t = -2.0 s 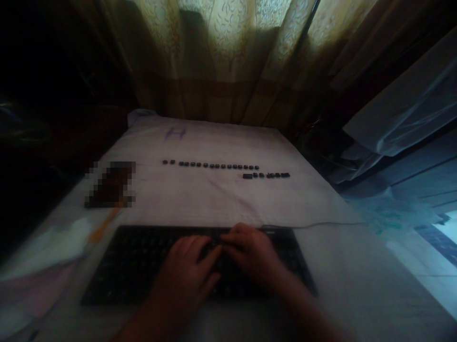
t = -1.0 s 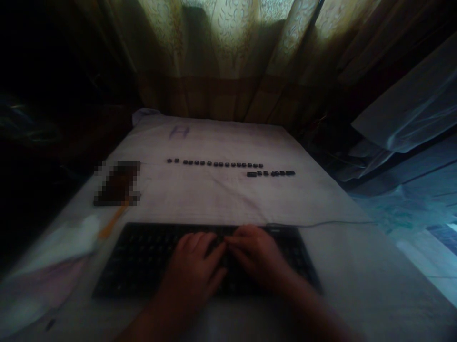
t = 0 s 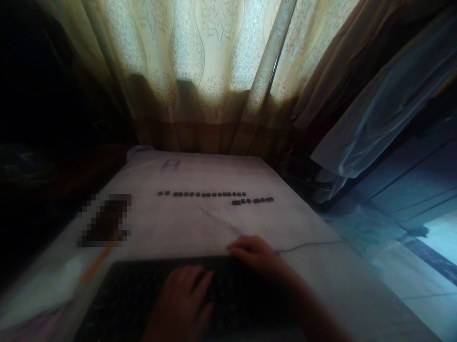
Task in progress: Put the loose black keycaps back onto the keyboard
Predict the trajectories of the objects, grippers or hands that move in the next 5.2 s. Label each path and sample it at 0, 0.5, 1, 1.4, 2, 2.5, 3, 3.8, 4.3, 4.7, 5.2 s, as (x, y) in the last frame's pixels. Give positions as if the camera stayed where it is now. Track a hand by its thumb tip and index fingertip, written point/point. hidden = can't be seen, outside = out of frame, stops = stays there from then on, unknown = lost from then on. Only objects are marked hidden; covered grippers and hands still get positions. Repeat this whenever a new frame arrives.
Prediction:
wide black keycap: (236, 202) (236, 202) (236, 202) (235, 202) (230, 255) (226, 270) (225, 271) (225, 269) (226, 272) (225, 275) hidden
left hand: (199, 297)/(212, 275) (198, 298)/(211, 275) (201, 297)/(212, 275) (201, 297)/(212, 275) (203, 298)/(212, 275) (209, 302)/(217, 278) (213, 305)/(221, 277) (214, 304)/(221, 277) (216, 304)/(221, 276) (215, 306)/(220, 278) (213, 301)/(221, 276)
right hand: (232, 249)/(225, 250) (244, 208)/(239, 204) (239, 203)/(238, 203) (237, 202)/(237, 203) (234, 262)/(227, 255) (230, 276)/(223, 270) (232, 274)/(222, 269) (234, 272)/(223, 270) (234, 273)/(226, 276) (233, 277)/(225, 279) (271, 240)/(268, 241)

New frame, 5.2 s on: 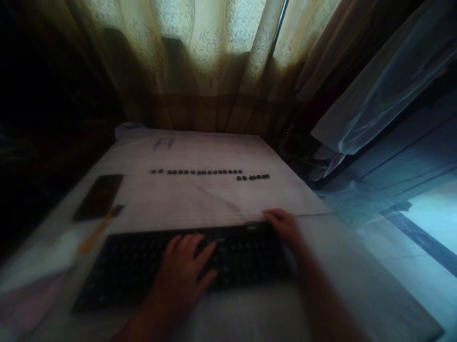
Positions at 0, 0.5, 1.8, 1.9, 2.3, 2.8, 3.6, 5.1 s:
small black keycap: (239, 179) (239, 179) (236, 180) (235, 185) (228, 232) (224, 237) (225, 237) (227, 241)
left hand: (207, 266)/(214, 244) (200, 262)/(207, 243) (200, 258)/(205, 239) (200, 258)/(206, 239) (203, 258)/(207, 239) (214, 263)/(221, 245) (218, 263)/(223, 243) (223, 263)/(223, 243)
right hand: (263, 213)/(261, 214) (259, 210)/(254, 209) (237, 182)/(235, 182) (237, 189)/(233, 187) (233, 237)/(226, 231) (229, 241)/(223, 235) (229, 240)/(221, 236) (234, 243)/(225, 241)

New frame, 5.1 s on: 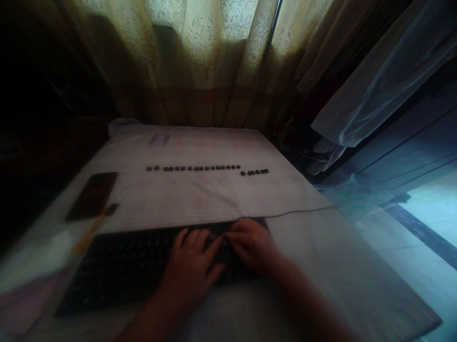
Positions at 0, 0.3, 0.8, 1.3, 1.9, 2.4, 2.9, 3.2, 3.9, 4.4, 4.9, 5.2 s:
small black keycap: (243, 174) (243, 174) (243, 174) (243, 174) (241, 173) (237, 179) (235, 181) (234, 197) (230, 230) stops
left hand: (221, 260)/(220, 240) (219, 260)/(221, 240) (213, 260)/(220, 240) (202, 256)/(208, 238) (202, 256)/(208, 238) (204, 256)/(209, 237) (204, 256)/(209, 237) (204, 255)/(209, 237) (227, 258)/(231, 239) stops
right hand: (232, 240)/(223, 237) (245, 224)/(236, 224) (258, 211)/(251, 210) (253, 179)/(247, 176) (242, 176)/(241, 177) (236, 180)/(236, 181) (235, 182)/(234, 182) (236, 201)/(233, 198) (233, 237)/(227, 231) stops

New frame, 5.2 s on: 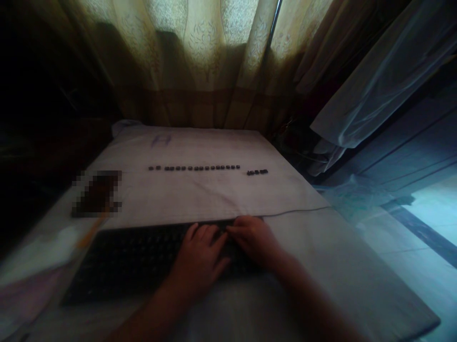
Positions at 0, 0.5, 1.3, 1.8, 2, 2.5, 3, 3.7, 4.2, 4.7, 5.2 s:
small black keycap: (251, 173) (251, 173) (251, 173) (251, 173) (246, 170) (246, 171) (238, 221) (235, 226) (236, 228) hidden hidden
left hand: (227, 255)/(227, 236) (226, 255)/(227, 235) (219, 252)/(226, 234) (218, 252)/(225, 233) (218, 252)/(225, 234) (221, 253)/(226, 234) (222, 254)/(226, 234) (230, 253)/(234, 235) (235, 255)/(234, 236) (231, 255)/(234, 235) (216, 243)/(220, 224)
right hand: (231, 233)/(225, 231) (241, 223)/(234, 223) (259, 181)/(253, 178) (250, 174)/(246, 174) (247, 175)/(246, 176) (245, 177)/(245, 175) (243, 232)/(235, 225) (238, 234)/(232, 227) (239, 233)/(231, 228) (251, 219)/(245, 218) (259, 209)/(253, 207)

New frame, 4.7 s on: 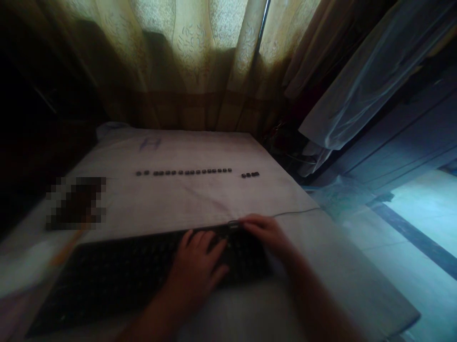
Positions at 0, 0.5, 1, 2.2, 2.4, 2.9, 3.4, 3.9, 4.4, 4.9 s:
small black keycap: (243, 176) (243, 176) (243, 176) (245, 178) (239, 207) (239, 210) (238, 211) (240, 220) (237, 230) (236, 232)
left hand: (222, 263)/(225, 242) (207, 251)/(211, 231) (181, 241)/(182, 230) (182, 241)/(178, 229) (182, 241)/(179, 229) (185, 241)/(183, 228) (186, 241)/(183, 228) (186, 240)/(184, 228) (219, 257)/(226, 243) (231, 256)/(236, 239)
right hand: (242, 225)/(236, 224) (250, 213)/(245, 212) (252, 190)/(247, 190) (246, 180)/(244, 178) (245, 201)/(242, 203) (248, 212)/(242, 210) (241, 214)/(236, 212) (245, 226)/(239, 222) (241, 238)/(233, 233) (241, 237)/(231, 234)

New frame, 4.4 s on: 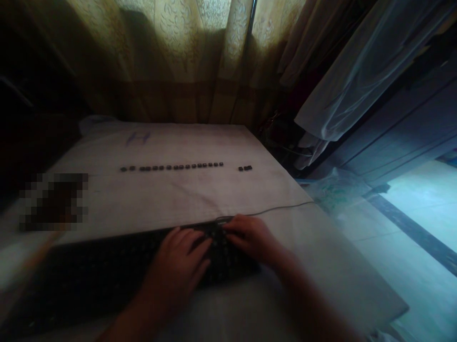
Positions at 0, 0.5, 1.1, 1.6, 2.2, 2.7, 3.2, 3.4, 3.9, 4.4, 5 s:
small black keycap: (241, 169) (241, 169) (241, 169) (241, 169) (241, 169) (241, 169) (239, 168) (240, 168) (236, 190) (227, 224) (228, 227)
left hand: (202, 256)/(210, 241) (216, 255)/(222, 237) (218, 254)/(222, 238) (219, 254)/(221, 239) (219, 253)/(222, 238) (213, 253)/(221, 236) (214, 252)/(219, 237) (210, 252)/(220, 236) (212, 253)/(222, 237) (220, 254)/(227, 235) (225, 254)/(228, 235)
right hand: (228, 236)/(220, 231) (228, 234)/(218, 231) (227, 235)/(218, 233) (225, 236)/(219, 237) (244, 210)/(239, 209) (244, 191)/(239, 191) (243, 170)/(240, 165) (242, 170)/(240, 169) (238, 195)/(233, 190) (233, 232)/(223, 227) (232, 233)/(224, 228)

